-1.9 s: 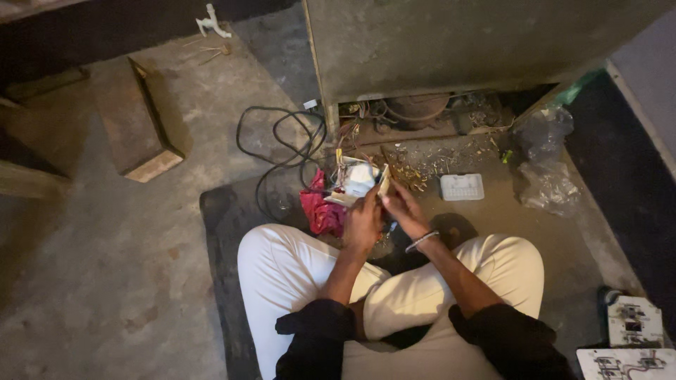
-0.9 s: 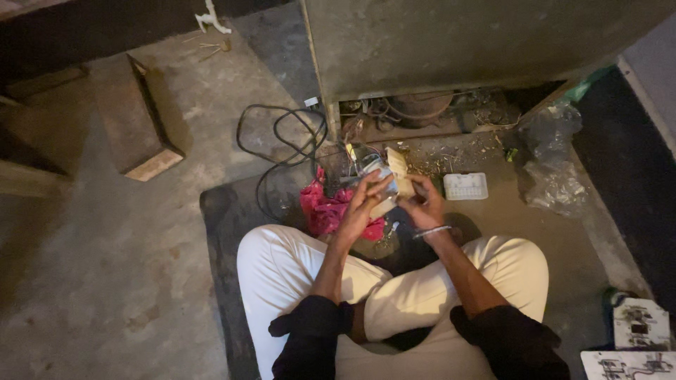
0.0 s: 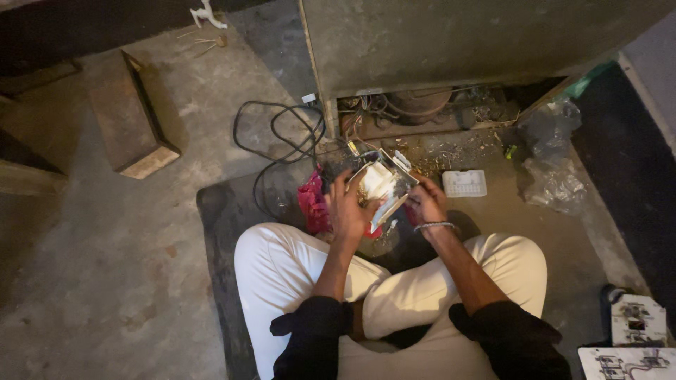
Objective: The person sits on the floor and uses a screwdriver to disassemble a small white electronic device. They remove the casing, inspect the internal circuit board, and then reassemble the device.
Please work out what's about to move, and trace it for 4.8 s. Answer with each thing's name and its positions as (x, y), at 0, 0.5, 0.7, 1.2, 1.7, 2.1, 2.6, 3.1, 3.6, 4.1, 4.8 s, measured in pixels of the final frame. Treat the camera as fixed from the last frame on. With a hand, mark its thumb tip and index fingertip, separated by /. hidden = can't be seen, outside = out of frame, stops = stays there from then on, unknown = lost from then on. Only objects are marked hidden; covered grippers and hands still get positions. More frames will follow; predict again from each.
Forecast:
white plastic housing box: (381, 186) (386, 186) (390, 185) (387, 181) (385, 180) (384, 180) (383, 184) (381, 194) (373, 189) (368, 186) (367, 193)
green circuit board in white casing: (376, 182) (379, 181) (377, 183) (374, 183) (373, 185) (373, 186) (376, 186) (380, 184) (392, 171) (410, 158) (411, 160)
left hand: (383, 203)/(363, 173) (372, 190)/(356, 171) (361, 185)/(353, 171) (361, 182)/(346, 171) (361, 180)/(366, 181) (368, 183)/(372, 184) (371, 183)/(371, 184) (366, 185)/(370, 185) (352, 179)/(354, 184) (351, 185)/(351, 185) (350, 181)/(344, 171)
right hand: (414, 190)/(412, 176) (417, 187)/(423, 173) (418, 181)/(423, 169) (402, 197)/(406, 169) (396, 192)/(401, 168) (379, 198)/(386, 172) (374, 215)/(382, 165) (380, 202)/(391, 164) (408, 175)/(402, 166) (446, 153)/(405, 157) (443, 159)/(404, 160)

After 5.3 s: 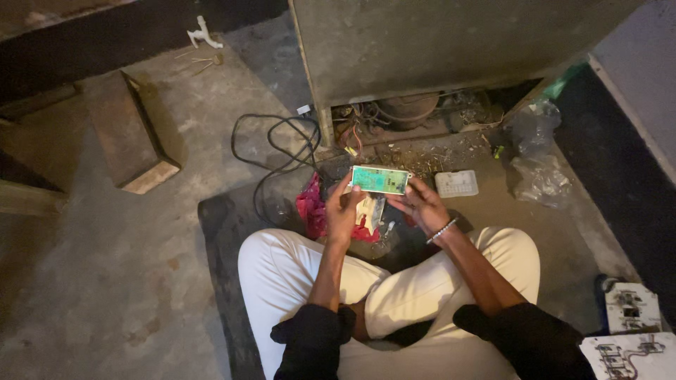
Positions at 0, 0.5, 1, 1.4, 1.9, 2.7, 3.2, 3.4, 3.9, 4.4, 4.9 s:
left hand: (358, 187)/(353, 173) (362, 206)/(351, 180) (355, 194)/(349, 178) stops
right hand: (408, 188)/(399, 179) (404, 191)/(410, 165) (402, 192)/(409, 168) (402, 193)/(409, 169) (402, 194)/(408, 169) (401, 192)/(407, 169) (400, 193)/(406, 170) (400, 193)/(406, 170) (403, 189)/(404, 173) stops

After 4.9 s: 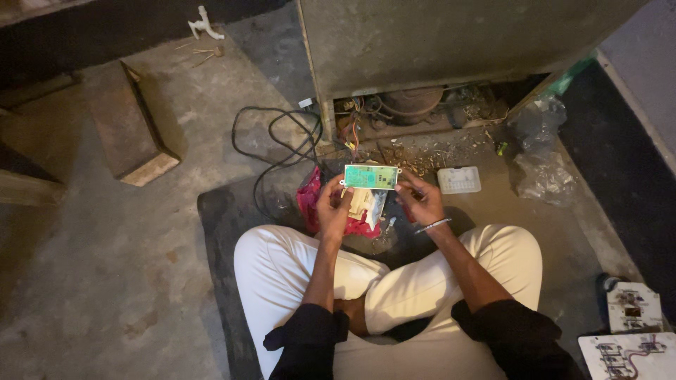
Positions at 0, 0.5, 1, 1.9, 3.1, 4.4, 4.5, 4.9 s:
right hand: (398, 189)/(402, 171) (397, 191)/(402, 171) (397, 190)/(401, 170) (397, 188)/(402, 170) (398, 190)/(402, 171) (394, 194)/(399, 173) (394, 195)/(397, 177) (391, 206)/(393, 201)

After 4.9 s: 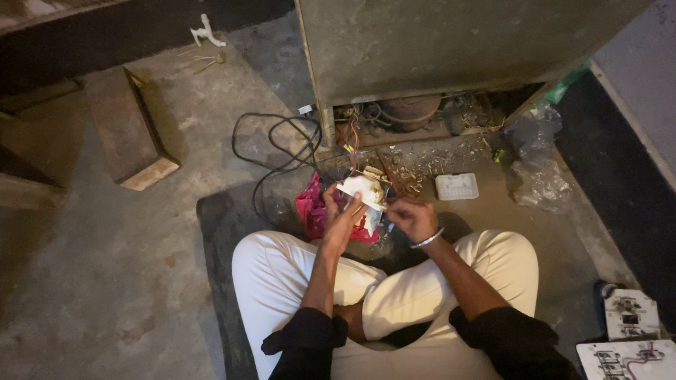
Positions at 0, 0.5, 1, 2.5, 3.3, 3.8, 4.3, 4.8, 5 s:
left hand: (357, 197)/(339, 184) (346, 195)/(348, 188) (344, 194)/(355, 190) (344, 193)/(360, 191) (348, 194)/(354, 190) (352, 198)/(353, 192) (354, 200)/(348, 185) stops
right hand: (390, 212)/(392, 207) (392, 217)/(385, 214) (381, 214)/(387, 201) (379, 216)/(376, 201) (379, 217)/(372, 203) (382, 208)/(384, 196) (382, 206)/(382, 207) stops

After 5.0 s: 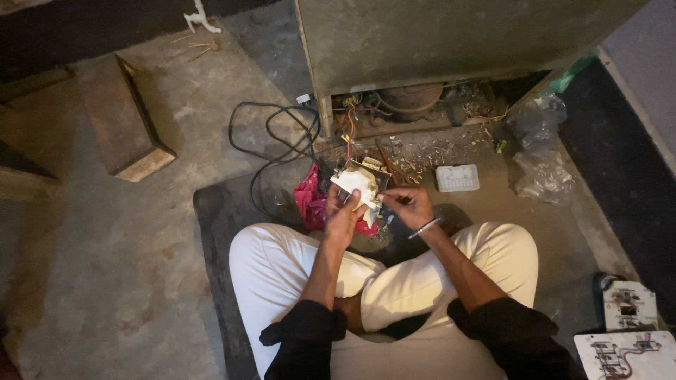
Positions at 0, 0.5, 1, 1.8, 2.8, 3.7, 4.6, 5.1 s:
right hand: (383, 199)/(382, 196) (392, 189)/(388, 191) (384, 196)/(382, 190) (378, 205)/(377, 191) (379, 205)/(379, 192) (373, 214)/(372, 197) (376, 202)/(383, 193) (374, 207)/(375, 188)

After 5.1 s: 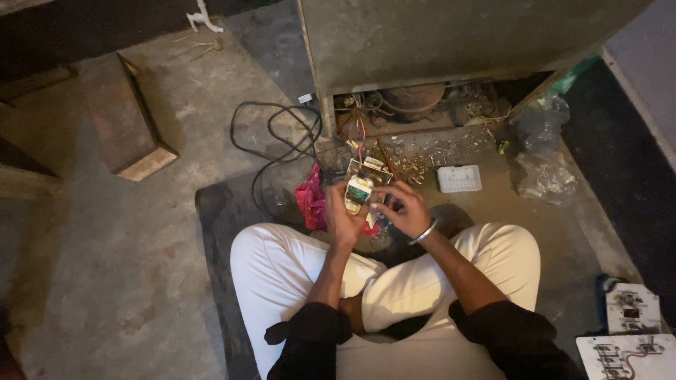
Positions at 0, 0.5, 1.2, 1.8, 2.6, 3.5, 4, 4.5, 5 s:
left hand: (366, 203)/(348, 185) (378, 204)/(358, 188) (366, 194)/(359, 192) (369, 197)/(358, 196) (370, 195)/(357, 193) (373, 196)/(357, 185) (372, 198)/(357, 184) (375, 200)/(352, 183) (366, 197)/(348, 182)
right hand: (375, 207)/(376, 189) (387, 196)/(388, 187) (379, 202)/(376, 192) (374, 195)/(373, 176) (371, 177)/(372, 176) (366, 185)/(367, 164) (370, 185)/(367, 164) (367, 187)/(367, 166) (366, 182)/(365, 175)

